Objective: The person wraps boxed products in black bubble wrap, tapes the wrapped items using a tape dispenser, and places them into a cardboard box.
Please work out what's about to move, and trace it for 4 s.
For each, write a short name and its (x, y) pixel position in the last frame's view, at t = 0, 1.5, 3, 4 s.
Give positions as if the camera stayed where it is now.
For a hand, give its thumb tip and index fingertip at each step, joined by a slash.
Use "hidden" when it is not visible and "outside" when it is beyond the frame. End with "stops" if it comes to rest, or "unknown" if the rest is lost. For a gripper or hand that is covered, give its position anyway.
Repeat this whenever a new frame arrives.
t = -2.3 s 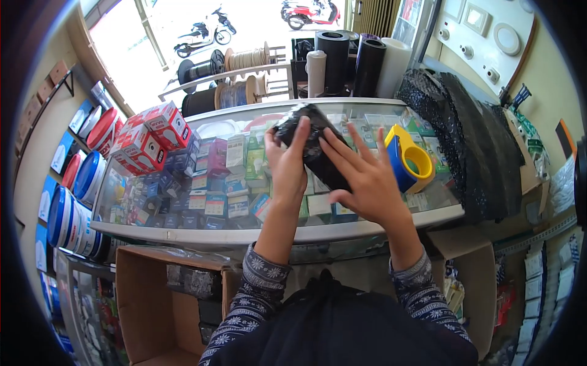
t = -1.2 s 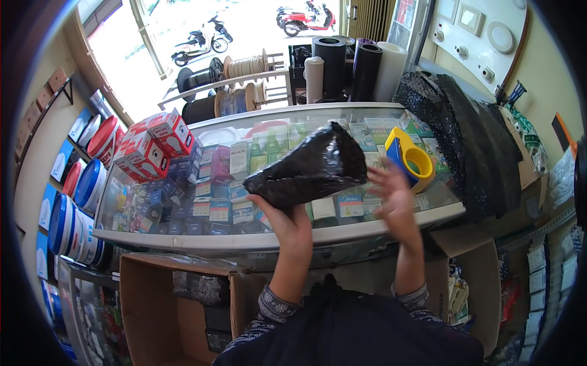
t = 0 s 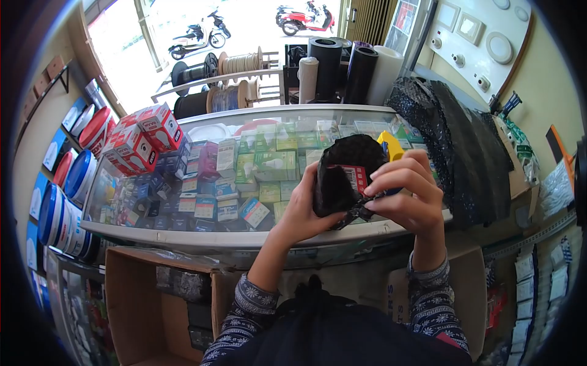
black bubble-wrapped package: (347, 178) (344, 176) (361, 185) (357, 194)
left hand: (345, 212)/(323, 161) (340, 218)/(311, 176) (357, 218)/(336, 192) (367, 214)/(356, 201)
right hand: (370, 209)/(377, 207) (349, 206)/(367, 172) (364, 218)/(380, 189) (366, 209)/(368, 202)

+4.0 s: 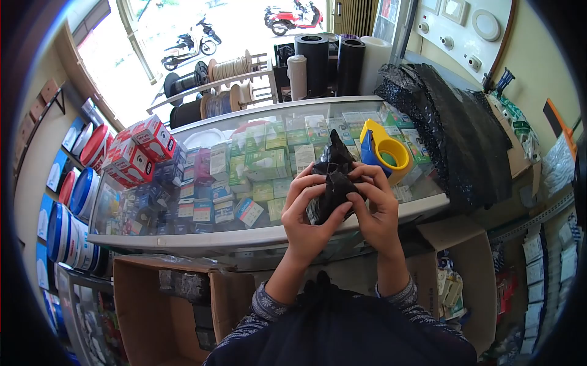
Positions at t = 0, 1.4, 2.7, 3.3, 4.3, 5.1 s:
black bubble-wrapped package: (332, 183) (329, 191) (330, 179) (306, 165) (317, 175) (319, 166)
blue and yellow tape dispenser: (384, 151) (384, 151) (384, 151) (386, 140) (364, 146) (390, 167)
left hand: (344, 203)/(331, 190) (353, 212)/(334, 180) (339, 210)/(332, 182) (318, 185)/(312, 168) (323, 181)/(333, 174) (325, 182)/(338, 177)
right hand: (343, 198)/(344, 190) (336, 173)/(329, 164) (349, 236)/(332, 204) (390, 139)/(393, 143) (369, 96)/(379, 129) (428, 133)/(414, 158)

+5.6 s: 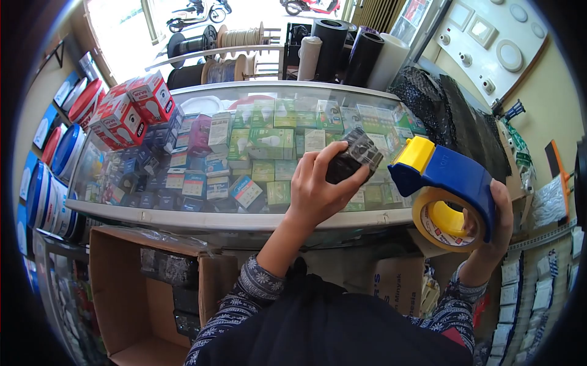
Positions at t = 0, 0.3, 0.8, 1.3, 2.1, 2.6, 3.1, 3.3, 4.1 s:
black bubble-wrapped package: (353, 158) (344, 156) (338, 149) (334, 159) (357, 136) (360, 73) (311, 100) (310, 133) (266, 166)
blue and yellow tape dispenser: (445, 192) (459, 200) (417, 210) (397, 217) (413, 206) (420, 148) (397, 141) (394, 145) (392, 153)
left hand: (351, 177)/(366, 170) (348, 172)/(354, 157) (348, 168)/(347, 132) (356, 188)/(328, 148) (368, 160)/(344, 110) (379, 96)/(346, 47) (305, 83)/(261, 61) (263, 109)/(259, 95) (254, 159)/(214, 133)
right hand: (499, 177)/(478, 184) (516, 197)/(495, 199) (453, 202)/(434, 208) (425, 210)/(410, 208) (434, 221)/(433, 217) (443, 162)/(441, 158) (388, 150)/(405, 144) (380, 163)/(398, 159) (304, 178)/(308, 152)

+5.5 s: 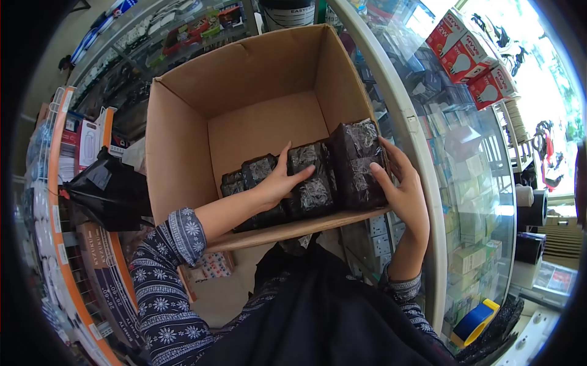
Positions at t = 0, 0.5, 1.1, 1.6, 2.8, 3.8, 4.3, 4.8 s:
stack of black bubble wrap sheets: (495, 334) (495, 334) (495, 334) (495, 334) outside outside outside outside
left hand: (312, 169)/(290, 146) (311, 183)/(282, 154) (314, 179)/(273, 155) (457, 263)/(513, 237) (476, 350)/(475, 351) outside/(485, 362) (477, 359)/(476, 355) (478, 359)/(485, 347)
right hand: (373, 167)/(382, 141) (366, 165)/(379, 135) (371, 163)/(385, 135) (449, 249)/(475, 217) outside outside outside outside

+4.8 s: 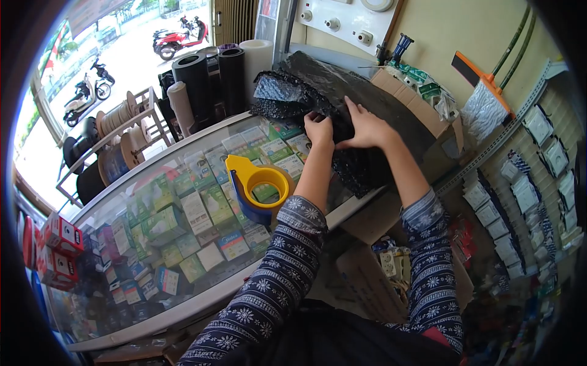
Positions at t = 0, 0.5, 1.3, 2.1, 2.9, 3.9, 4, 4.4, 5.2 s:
stack of black bubble wrap sheets: (349, 110) (346, 100) (343, 101) (343, 104) (340, 100) (346, 60) (347, 59) (357, 102) (328, 137)
black bubble wrap sheet: hidden hidden hidden hidden hidden (380, 118) (376, 122) (328, 139) (226, 137)
left hand: (329, 115)/(314, 111) (331, 117)/(314, 106) (344, 119)/(336, 129) (350, 131)/(327, 129) (365, 112)/(363, 114) (365, 72)/(360, 67) (361, 84)/(355, 74) (322, 129)/(307, 113) (212, 99)/(211, 55)
right hand: (342, 143)/(350, 98) (382, 105)/(377, 92) (389, 94)/(376, 76) (392, 98)/(378, 83) (382, 102)/(360, 90) (401, 89)/(392, 71) (403, 90)/(392, 70) (375, 111)/(362, 92) (317, 155)/(338, 119)

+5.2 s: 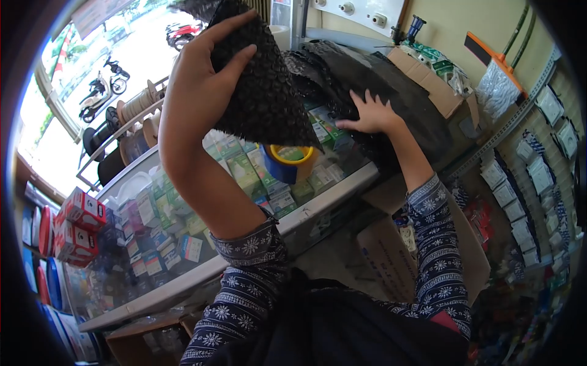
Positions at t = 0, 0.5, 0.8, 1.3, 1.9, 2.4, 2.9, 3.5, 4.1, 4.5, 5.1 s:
blue and yellow tape dispenser: (289, 159) (283, 152) (273, 146) (285, 144) stops
black bubble wrap sheet: (261, 82) (185, 170) (197, 217) (192, 211) (172, 211) (188, 212) (182, 218) (182, 218) (173, 226) (175, 226) (192, 208)
red and white light bulb box: (85, 209) (85, 209) (85, 209) (85, 209) (85, 209) (85, 209) (90, 192) (184, 196) (194, 193) (190, 195) (193, 189)
left hand: (252, 50)/(250, 19) (133, 212)/(103, 188) (165, 249)/(139, 230) (186, 232)/(167, 215) (194, 234)/(179, 229) (106, 207)/(90, 201) (99, 199)/(83, 197) (139, 178)/(142, 174) (168, 233)/(138, 228) (165, 227)/(143, 203) (175, 208)/(151, 179)
right hand: (338, 119)/(356, 88) (287, 177)/(291, 159) (273, 173)/(277, 144) (219, 229)/(215, 194) (206, 244)/(202, 213) (230, 225)/(220, 203) (218, 226)/(208, 203) (171, 207)/(178, 176) (179, 188)/(196, 171) (176, 210)/(175, 183) (179, 203)/(178, 172)

